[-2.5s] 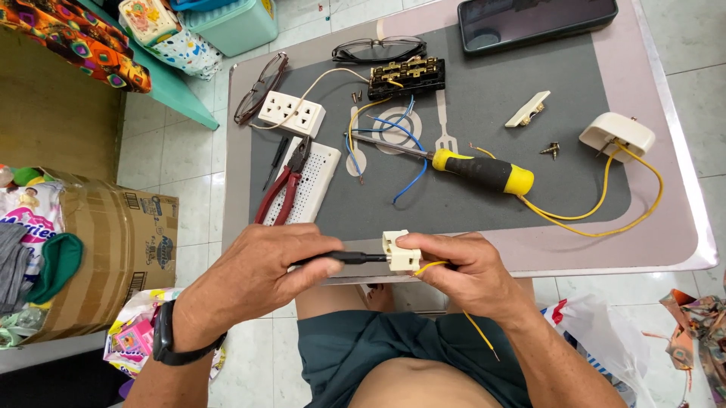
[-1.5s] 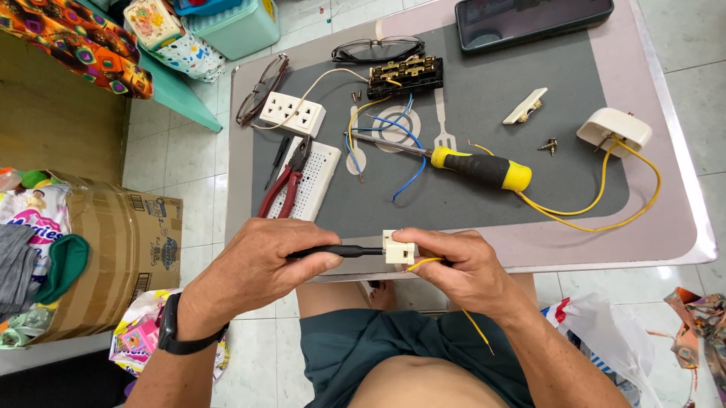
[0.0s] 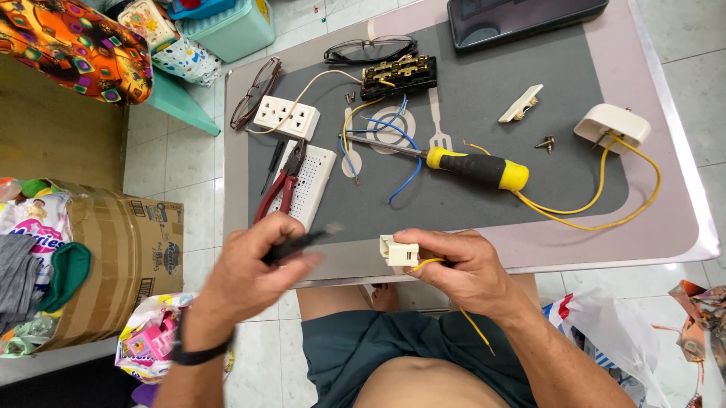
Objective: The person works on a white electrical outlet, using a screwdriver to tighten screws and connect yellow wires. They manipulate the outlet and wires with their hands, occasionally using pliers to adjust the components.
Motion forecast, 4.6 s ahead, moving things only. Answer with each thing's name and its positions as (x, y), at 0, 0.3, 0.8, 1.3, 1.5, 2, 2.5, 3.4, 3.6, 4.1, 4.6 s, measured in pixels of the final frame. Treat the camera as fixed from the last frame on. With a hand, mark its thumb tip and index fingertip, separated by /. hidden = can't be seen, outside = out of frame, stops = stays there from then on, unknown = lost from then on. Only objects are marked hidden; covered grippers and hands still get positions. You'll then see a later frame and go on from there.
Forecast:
small white outlet module: (398, 252) (399, 253) (362, 240) (366, 229) (358, 227) (355, 227) (355, 224) (344, 217) (344, 228) (404, 261) (431, 235)
black screwdriver with blue cap: (295, 245) (361, 259) (325, 252) (350, 242) (346, 233) (330, 196) (320, 207) stops
short yellow wire: (461, 309) (458, 309) (466, 321) (460, 312) (459, 271) (386, 244) (392, 248) (463, 285) (426, 247) (453, 264) (476, 240)
left hand: (313, 259)/(307, 243) (386, 267)/(389, 234) (341, 251)/(352, 234) (350, 243)/(356, 220) (352, 242)/(354, 206) (322, 229)/(323, 201) (336, 217)/(342, 211) (326, 213)/(331, 181) (333, 249)/(338, 207) (349, 258)/(333, 220) (368, 226)/(364, 241)
right hand: (414, 264)/(403, 233) (405, 270)/(399, 234) (426, 244)/(415, 248) (416, 243)/(413, 201) (420, 238)/(416, 199) (380, 232)/(376, 219) (383, 237)/(380, 219) (439, 221)/(428, 199) (416, 251)/(409, 215) (441, 272)/(413, 244) (461, 248)/(442, 225)

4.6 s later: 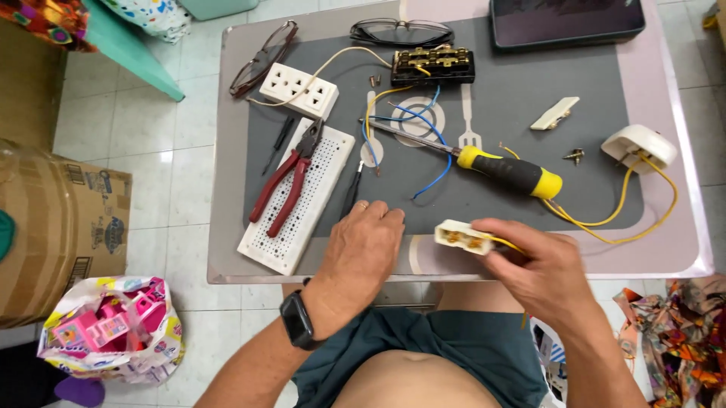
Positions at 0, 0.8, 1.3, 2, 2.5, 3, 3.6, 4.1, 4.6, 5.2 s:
small white outlet module: (463, 237) (457, 217) (457, 217) (457, 217) (457, 217) (457, 217) (457, 217) (442, 225) (435, 227) (436, 228)
black screwdriver with blue cap: (351, 197) (351, 181) (379, 247) (488, 256) (500, 261) (513, 267) (556, 245) (534, 239) (479, 222) (463, 217)
short yellow wire: (510, 246) (442, 294) (424, 287) (516, 320) (534, 322) (540, 325) (566, 307) (605, 293) (524, 265) (500, 253)
small terminal screw: hidden hidden hidden (412, 234) (426, 237) (437, 242) (452, 231) (465, 221) hidden hidden
left hand: (393, 222)/(388, 237) (347, 205)/(351, 211) (373, 242)/(373, 239) (406, 232)/(420, 230) (413, 234)/(428, 233) (425, 238)/(437, 237) (439, 230)/(441, 190) (437, 226)/(432, 220) (433, 228)/(421, 233) (435, 233)/(423, 229)
right hand: (492, 253)/(475, 228) (406, 284)/(404, 264) (396, 279)/(393, 255) (557, 261)/(534, 258) (562, 269)/(550, 265) (556, 268)/(547, 273) (595, 248)/(594, 249) (563, 243)/(570, 247) (506, 228)/(507, 230) (486, 224)/(489, 224)

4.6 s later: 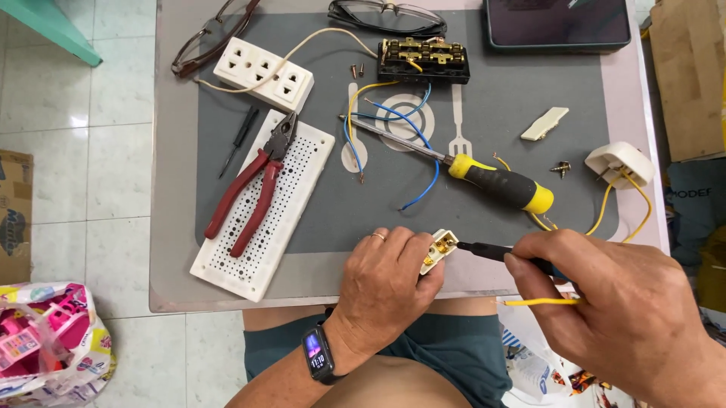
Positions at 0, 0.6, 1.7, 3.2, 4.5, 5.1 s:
small white outlet module: (438, 249) (437, 250) (432, 251) (396, 232) stops
black screwdriver with blue cap: (496, 253) (481, 247) (484, 242) (422, 261) stops
short yellow wire: (544, 301) (519, 287) (502, 260) (453, 250) (415, 249) (417, 246)
left hand: (433, 250)/(421, 255) (434, 254)/(422, 251) (430, 253)/(418, 254) (406, 243)/(386, 229) (396, 238)/(384, 233) (395, 236)/(383, 231)
right hand: (522, 258)/(525, 261) (502, 254)/(505, 255) (477, 251)/(528, 232) (477, 250)/(484, 254) (434, 252)/(453, 262) (436, 245)/(438, 253)

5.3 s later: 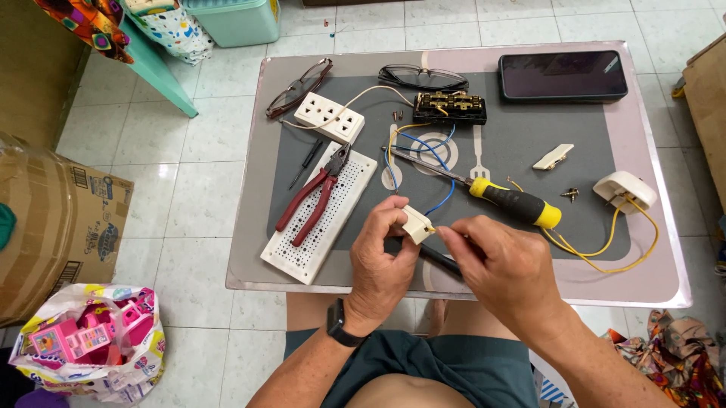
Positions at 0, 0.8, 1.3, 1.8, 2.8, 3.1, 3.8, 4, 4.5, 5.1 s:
small white outlet module: (416, 224) (431, 225) (433, 223) (437, 222) (438, 223) (440, 224) (447, 224) (450, 223) (453, 226) hidden
black screwdriver with blue cap: (440, 262) (440, 262) (440, 262) (440, 262) (440, 262) (394, 251) (432, 210) (437, 211) (446, 217) hidden
short yellow wire: (432, 229) (456, 231) (458, 230) (461, 230) (527, 323) (535, 316) (531, 306) (531, 306) (532, 310) (531, 317)
left hand: (411, 230)/(405, 221) (423, 233)/(438, 216) (425, 232)/(443, 216) (428, 230)/(453, 215) (428, 236)/(440, 211) (451, 268)/(452, 267) (446, 207)/(444, 191) (451, 207)/(450, 193) (458, 213)/(465, 189) (475, 192)/(501, 175)
right hand: (447, 229)/(451, 235) (462, 229)/(460, 233) (462, 231)/(465, 235) (465, 229)/(465, 237) (450, 235)/(455, 219) (452, 232)/(456, 224) (451, 229)/(454, 219) (450, 227)/(454, 218) (452, 230)/(452, 216) (460, 234)/(474, 243)

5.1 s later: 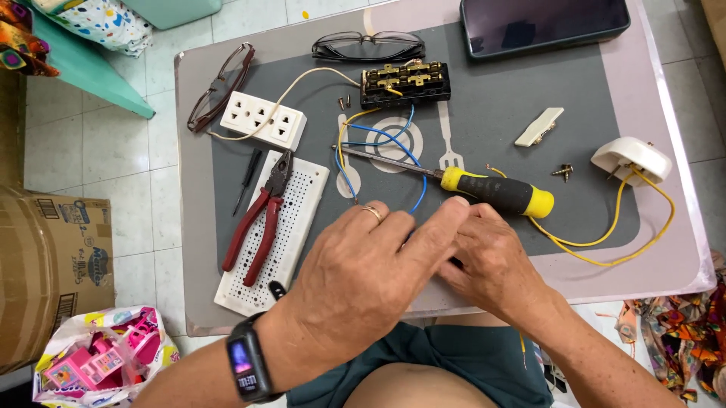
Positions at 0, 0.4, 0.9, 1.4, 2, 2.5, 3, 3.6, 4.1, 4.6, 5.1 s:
left hand: (427, 227)/(458, 201) (413, 256)/(469, 213) (458, 252)/(425, 240) (415, 254)/(460, 213) (422, 255)/(466, 221) (424, 253)/(458, 235) (414, 240)/(430, 242) (430, 258)/(466, 241) (469, 244)/(413, 232) (428, 243)/(461, 219) (412, 265)/(470, 233)
right hand: (432, 246)/(449, 255) (433, 245)/(436, 241) (436, 247)/(458, 264) (436, 242)/(457, 259) (436, 243)/(447, 250) (443, 246)/(466, 262) (445, 244)/(457, 268) (439, 242)/(450, 255) (433, 246)/(452, 270) (434, 247)/(445, 254) (437, 244)/(445, 249)

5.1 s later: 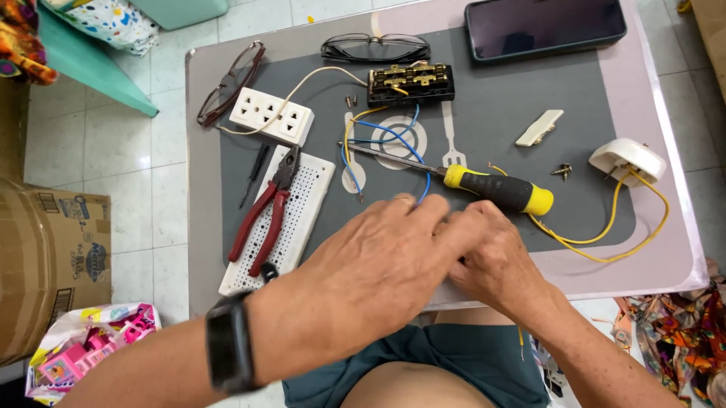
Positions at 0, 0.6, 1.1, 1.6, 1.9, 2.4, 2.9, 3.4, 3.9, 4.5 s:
left hand: (419, 253)/(477, 222) (425, 238)/(434, 254) (394, 243)/(424, 239) (464, 245)/(437, 222) (415, 254)/(445, 234) (440, 244)/(454, 234) (442, 228)/(454, 209) (460, 245)/(455, 255) (435, 237)/(476, 219) (361, 251)/(347, 237)
right hand: (442, 238)/(450, 242) (439, 237)/(457, 257) (432, 237)/(454, 253) (443, 240)/(457, 259) (449, 239)/(464, 254) (445, 238)/(462, 257) (437, 243)/(453, 256) (450, 237)/(453, 261) (425, 245)/(424, 241) (442, 270)/(450, 249)

